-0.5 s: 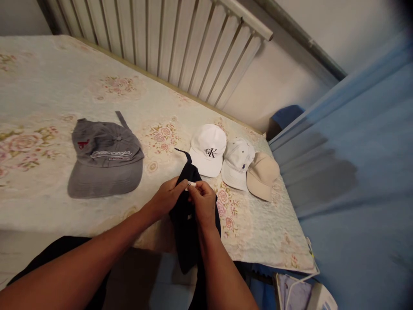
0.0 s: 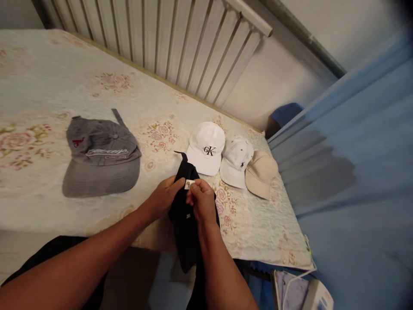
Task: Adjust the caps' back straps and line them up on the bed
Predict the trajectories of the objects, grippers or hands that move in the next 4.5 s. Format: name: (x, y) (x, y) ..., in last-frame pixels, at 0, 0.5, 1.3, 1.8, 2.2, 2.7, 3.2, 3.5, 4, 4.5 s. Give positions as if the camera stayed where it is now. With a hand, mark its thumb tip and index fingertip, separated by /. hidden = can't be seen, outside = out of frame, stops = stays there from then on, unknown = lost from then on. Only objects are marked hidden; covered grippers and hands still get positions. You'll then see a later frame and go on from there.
left hand: (188, 178)/(186, 188) (187, 179)/(186, 185) (187, 179)/(191, 182) (189, 182)/(191, 181) (188, 181)/(191, 184) (190, 184)/(186, 191) (185, 185)/(185, 187) (191, 188)/(185, 190) (184, 184)/(185, 186) (185, 181)/(186, 185)
right hand: (191, 184)/(192, 186) (188, 188)/(188, 181) (194, 183)/(191, 178) (190, 187)/(188, 183) (189, 189)/(187, 181) (190, 188)/(192, 188) (197, 183)/(192, 189) (195, 186)/(187, 181) (194, 186)/(188, 186) (194, 187)/(188, 187)

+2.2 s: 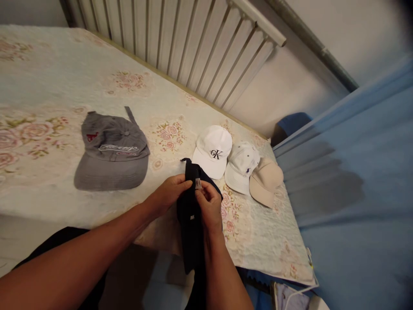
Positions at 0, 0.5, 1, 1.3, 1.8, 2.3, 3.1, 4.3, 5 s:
left hand: (196, 183)/(198, 186) (198, 186)/(193, 193) (192, 186)/(192, 188) (199, 189)/(191, 192) (192, 185)/(192, 188) (193, 183)/(193, 186) (193, 186)/(193, 186) (197, 185)/(192, 187) (197, 185)/(192, 183)
right hand: (195, 190)/(195, 183) (197, 189)/(198, 190) (204, 185)/(199, 191) (203, 188)/(194, 183) (201, 189)/(195, 187) (201, 189)/(195, 188) (200, 191)/(193, 187) (198, 191)/(192, 186) (197, 188)/(196, 189)

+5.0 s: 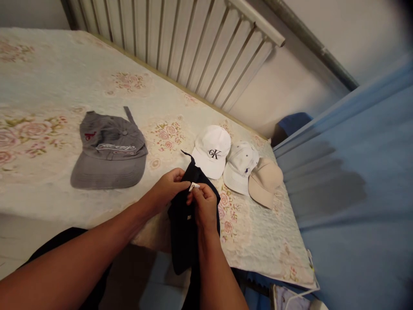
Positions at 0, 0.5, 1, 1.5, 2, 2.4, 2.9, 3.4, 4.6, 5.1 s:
left hand: (194, 184)/(188, 182) (193, 186)/(188, 187) (192, 184)/(188, 186) (193, 183)/(190, 189) (194, 184)/(191, 190) (193, 185)/(191, 191) (194, 185)/(190, 191) (187, 183)/(183, 181) (187, 186)/(186, 188) (187, 186)/(187, 188)

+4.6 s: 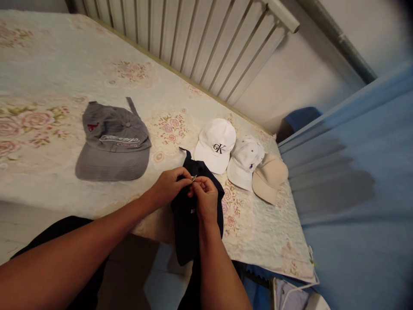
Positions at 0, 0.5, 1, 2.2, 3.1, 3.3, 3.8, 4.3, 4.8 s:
right hand: (193, 183)/(194, 181) (193, 183)/(194, 181) (193, 183)/(194, 181) (194, 185)/(191, 187) stops

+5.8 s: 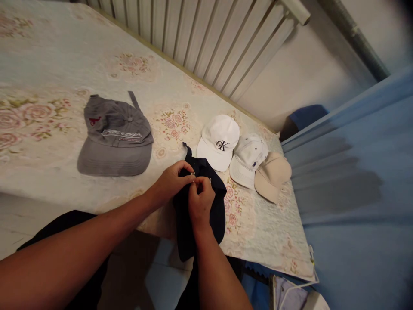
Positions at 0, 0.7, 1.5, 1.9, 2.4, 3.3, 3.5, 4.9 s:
right hand: (195, 182)/(193, 185) (201, 181)/(201, 177) (202, 180)/(200, 175) (202, 181)/(197, 179) (203, 181)/(201, 177) (201, 180)/(202, 177) (201, 180)/(199, 180) (198, 182)/(191, 181)

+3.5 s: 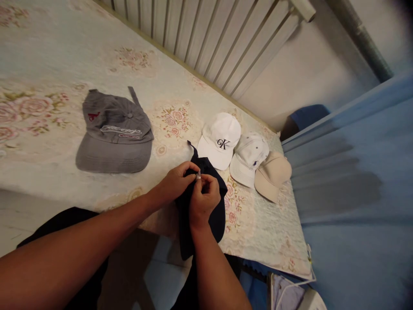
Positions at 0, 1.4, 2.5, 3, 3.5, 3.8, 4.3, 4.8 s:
left hand: (196, 175)/(199, 171) (196, 172)/(194, 173) stops
right hand: (202, 178)/(200, 179) (198, 181)/(191, 179) (196, 176)/(195, 181) (191, 180)/(193, 188) (193, 179)/(195, 188) (192, 182)/(196, 189) (191, 181)/(197, 190) (192, 184)/(196, 189)

